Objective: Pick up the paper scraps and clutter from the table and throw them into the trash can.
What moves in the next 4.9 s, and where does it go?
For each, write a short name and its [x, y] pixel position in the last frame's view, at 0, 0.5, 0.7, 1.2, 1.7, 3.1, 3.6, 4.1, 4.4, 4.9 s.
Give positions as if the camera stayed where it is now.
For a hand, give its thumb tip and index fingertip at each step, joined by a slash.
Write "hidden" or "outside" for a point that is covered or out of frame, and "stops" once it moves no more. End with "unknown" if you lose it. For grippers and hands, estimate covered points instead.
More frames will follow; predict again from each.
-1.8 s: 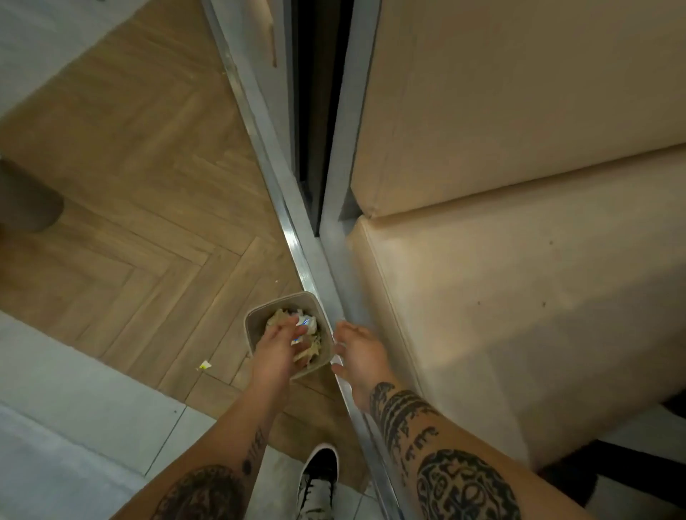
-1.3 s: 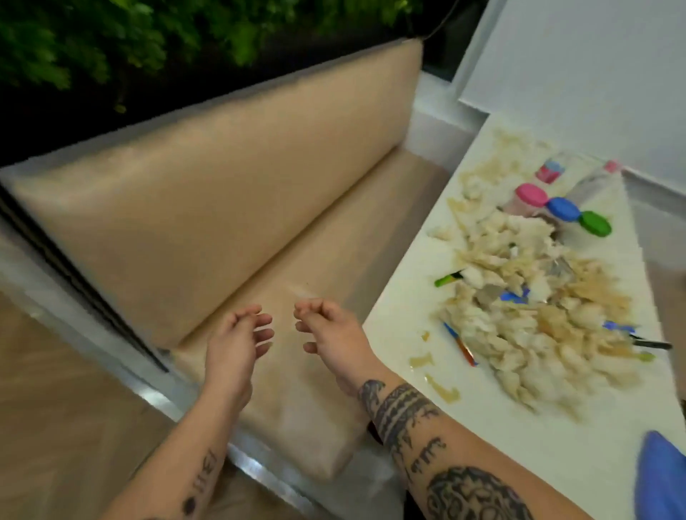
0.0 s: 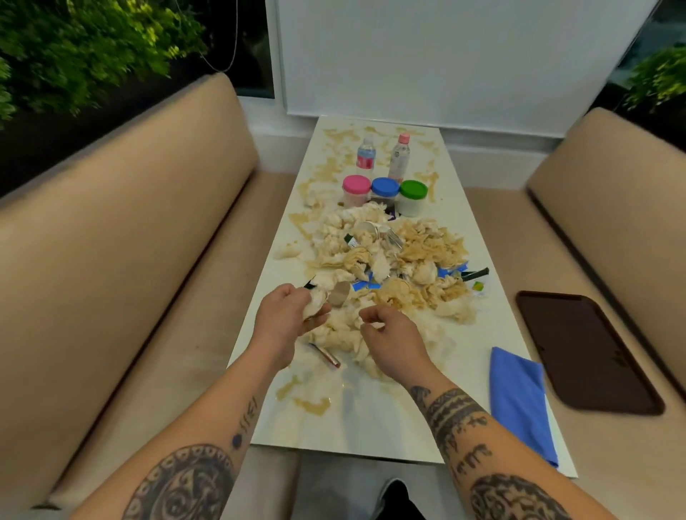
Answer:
small white tissue wad: [314, 302] [274, 362] [282, 360] hidden hidden [311, 332] [310, 336] [293, 331] [164, 369] outside
large cream napkin: [341, 335] [328, 329] [337, 330] [398, 304] [421, 317] [408, 327] [384, 323] [325, 339] [226, 375] outside
left hand: [309, 297]/[305, 298] [281, 323]/[276, 339] [291, 321]/[285, 333] [328, 320]/[321, 317] [333, 331]/[312, 323] [318, 301]/[320, 312] [323, 316]/[328, 321] [316, 334]/[315, 336] [187, 360]/[188, 367] outside
right hand: [365, 323]/[358, 312] [350, 343]/[348, 336] [351, 323]/[358, 330] [415, 287]/[421, 299] [422, 283]/[432, 284] [450, 299]/[439, 298] [412, 301]/[399, 308] [328, 296]/[323, 309] [216, 344]/[216, 357] [78, 513]/outside

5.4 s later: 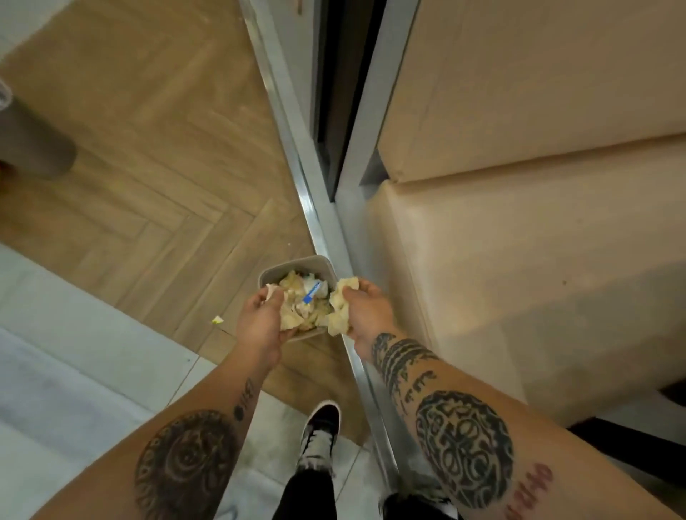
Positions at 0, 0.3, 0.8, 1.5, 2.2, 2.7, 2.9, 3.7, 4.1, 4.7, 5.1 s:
small white tissue wad: [283, 307] [294, 295] hidden hidden hidden hidden hidden hidden hidden hidden hidden
large cream napkin: [340, 307] [310, 304] hidden hidden hidden hidden hidden hidden hidden hidden hidden
left hand: [281, 291]/[277, 289] [271, 290]/[273, 282] [361, 280]/[362, 271] outside outside outside outside outside outside outside outside
right hand: [341, 288]/[341, 281] [332, 280]/[331, 284] [414, 289]/[406, 283] unknown

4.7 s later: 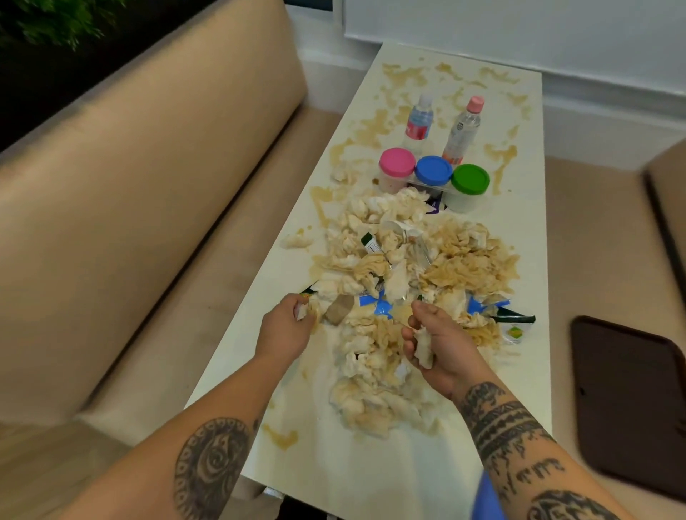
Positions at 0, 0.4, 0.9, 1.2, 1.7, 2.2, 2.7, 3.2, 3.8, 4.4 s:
blue and orange sachet: hidden hidden [264, 342] [272, 370] [269, 352] [118, 426] outside outside [111, 501] hidden
crumpled off-white tissue: [423, 345] [428, 350] [391, 332] [370, 322] [338, 307] [207, 405] outside [122, 519] [102, 516] hidden
brown-stained tissue scrap: [307, 310] [311, 310] [285, 339] [295, 349] [289, 322] [161, 374] [87, 508] outside hidden hidden
brown cardboard scrap: [339, 309] [339, 309] [333, 313] [331, 316] [323, 277] [197, 364] [79, 490] hidden hidden hidden
left hand: [313, 312]/[309, 303] [309, 315]/[305, 324] [285, 331]/[274, 341] [288, 346]/[284, 349] [281, 313]/[287, 309] [131, 383]/[132, 376] [45, 518]/[52, 510] outside outside/[96, 517] [86, 393]/[91, 387]
right hand: [410, 305]/[410, 308] [410, 314]/[407, 316] [346, 302]/[346, 291] [350, 301]/[348, 292] [333, 278]/[325, 285] [197, 373]/[186, 359] [55, 489]/[61, 496] [105, 508]/[114, 504] [118, 483]/[119, 492] [100, 421]/[88, 425]

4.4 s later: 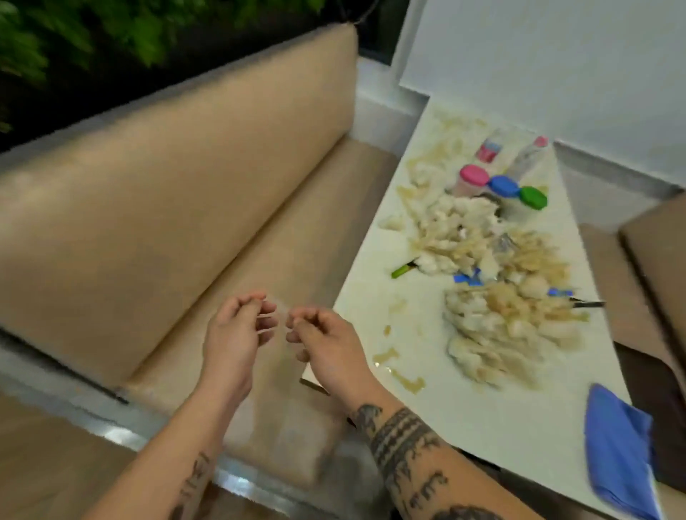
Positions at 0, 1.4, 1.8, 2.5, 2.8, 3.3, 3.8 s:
crumpled white tissue: hidden [601, 376] [583, 400] [546, 419] [597, 420] [565, 375] [445, 335]
damp cream tissue wad: hidden [481, 350] [473, 314] [484, 352] [492, 364] [479, 335] [354, 320]
left hand: [256, 306]/[267, 298] [474, 356]/[473, 352] [493, 305]/[478, 326] [494, 356]/[495, 357] [499, 373]/[490, 359] [474, 332]/[471, 337] [351, 301]/[348, 303]
right hand: [293, 324]/[285, 324] [616, 381]/[598, 369] [596, 379]/[582, 386] [544, 410]/[541, 413] [598, 385]/[587, 416] [567, 353]/[562, 363] [444, 295]/[435, 312]

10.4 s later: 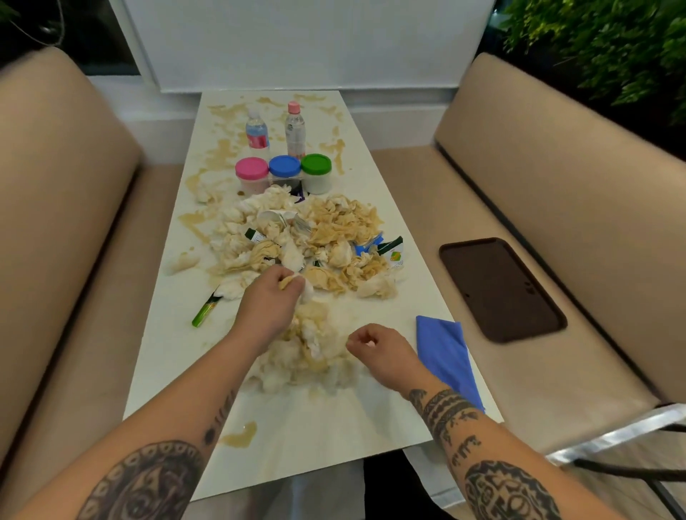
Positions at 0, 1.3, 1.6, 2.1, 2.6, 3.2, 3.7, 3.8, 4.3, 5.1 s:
green and black sachet: [206, 310] [206, 310] [206, 310] [206, 310] [206, 310] [206, 310] [206, 310] [206, 310] [201, 316] [192, 328]
tan and white tissue bunch: [293, 284] [12, 480] outside outside outside hidden hidden hidden hidden hidden
thin white napkin: hidden [83, 429] outside outside outside hidden hidden hidden hidden hidden
left hand: [299, 271]/[297, 279] [14, 456]/[16, 447] outside outside outside outside [187, 363]/[194, 356] [192, 342]/[201, 333] [209, 303]/[211, 293] [200, 337]/[211, 329]
right hand: [347, 340]/[352, 346] [41, 393]/[43, 431] outside outside outside outside [257, 346]/[246, 342] [272, 336]/[262, 329] [284, 307]/[274, 303] [230, 290]/[229, 285]

